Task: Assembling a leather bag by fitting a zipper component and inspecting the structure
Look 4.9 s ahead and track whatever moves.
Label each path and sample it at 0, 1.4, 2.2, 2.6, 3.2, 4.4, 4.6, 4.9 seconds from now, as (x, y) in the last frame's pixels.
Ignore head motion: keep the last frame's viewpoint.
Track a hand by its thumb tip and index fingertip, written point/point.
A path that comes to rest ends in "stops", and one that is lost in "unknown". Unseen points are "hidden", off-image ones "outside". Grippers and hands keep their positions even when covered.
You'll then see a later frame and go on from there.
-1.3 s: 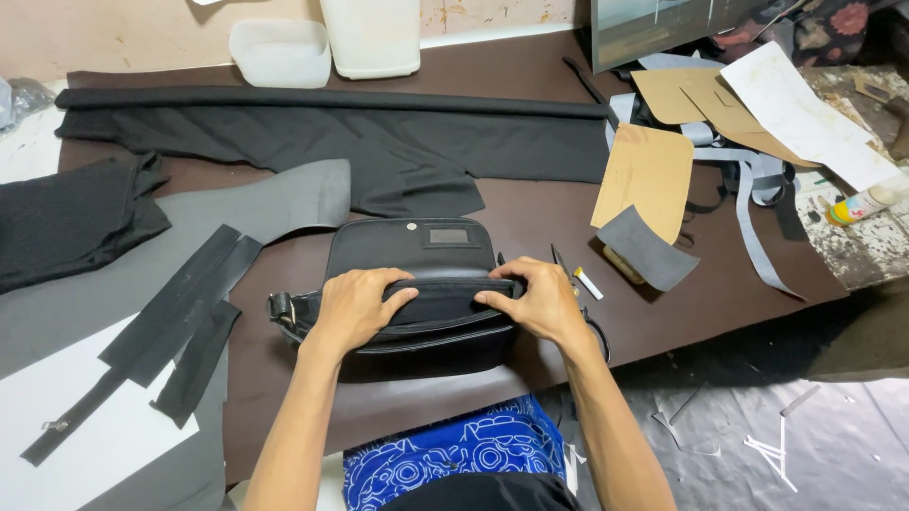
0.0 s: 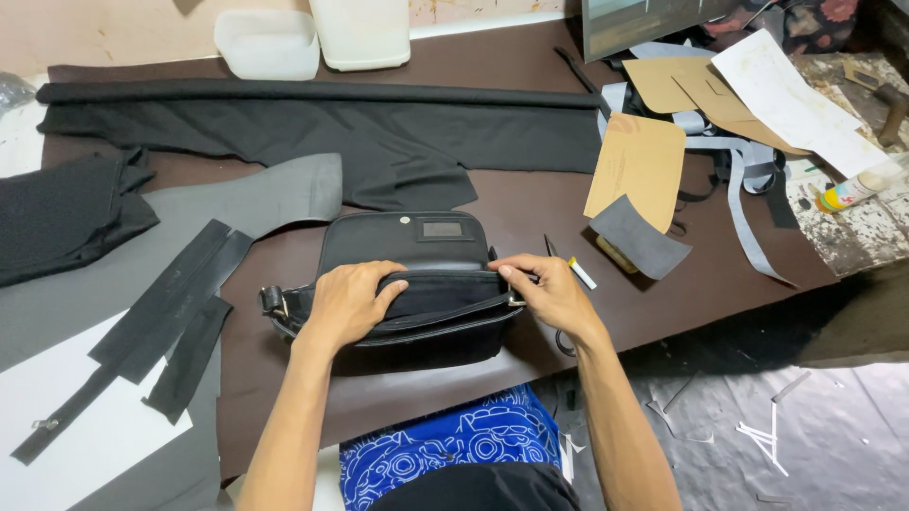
left hand: (399, 284)/(402, 270) (392, 274)/(403, 277) (391, 279)/(403, 273) (398, 284)/(404, 281) (399, 326)/(392, 308) (381, 313)/(384, 322) (382, 318)/(384, 324) (384, 325)/(380, 326)
right hand: (505, 279)/(489, 270) (506, 268)/(492, 259) (507, 269)/(493, 260) (507, 271)/(494, 260) (504, 272)/(498, 261) (472, 320)/(480, 293) (472, 324)/(477, 294) (470, 327)/(474, 307)

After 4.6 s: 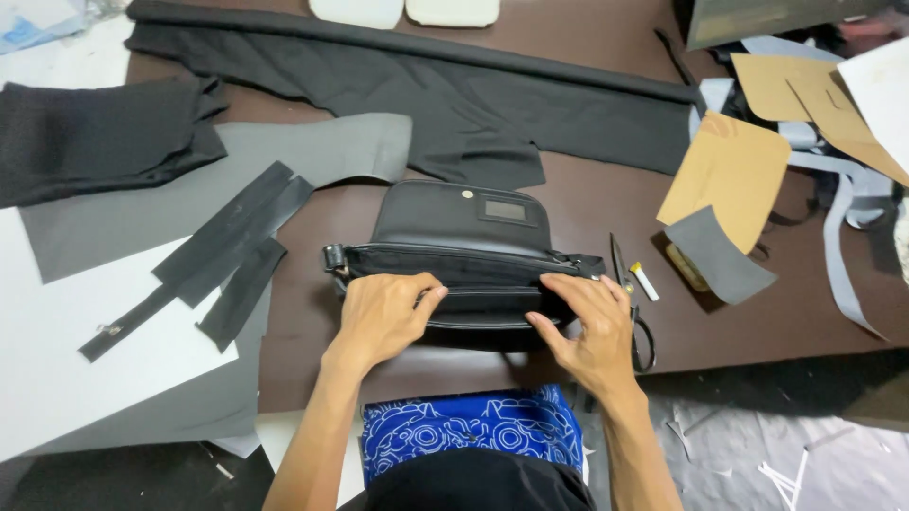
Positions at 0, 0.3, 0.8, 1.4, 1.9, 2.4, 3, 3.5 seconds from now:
black leather zipper panel: (222, 241) (222, 241) (222, 241) (227, 241) (214, 241) (308, 298) (352, 341) (346, 335)
left hand: (439, 289)/(438, 295) (440, 297)/(434, 296) (258, 253)/(275, 248) (210, 254)/(186, 255) (190, 231)/(180, 216) (272, 304)/(268, 276) (240, 336)/(305, 280) (243, 320)/(269, 275)
right hand: (530, 312)/(541, 282) (528, 315)/(535, 295) (528, 313)/(537, 294) (525, 311)/(533, 292) (527, 310)/(536, 291) (458, 352)/(475, 299) (412, 393)/(412, 382) (441, 402)/(443, 382)

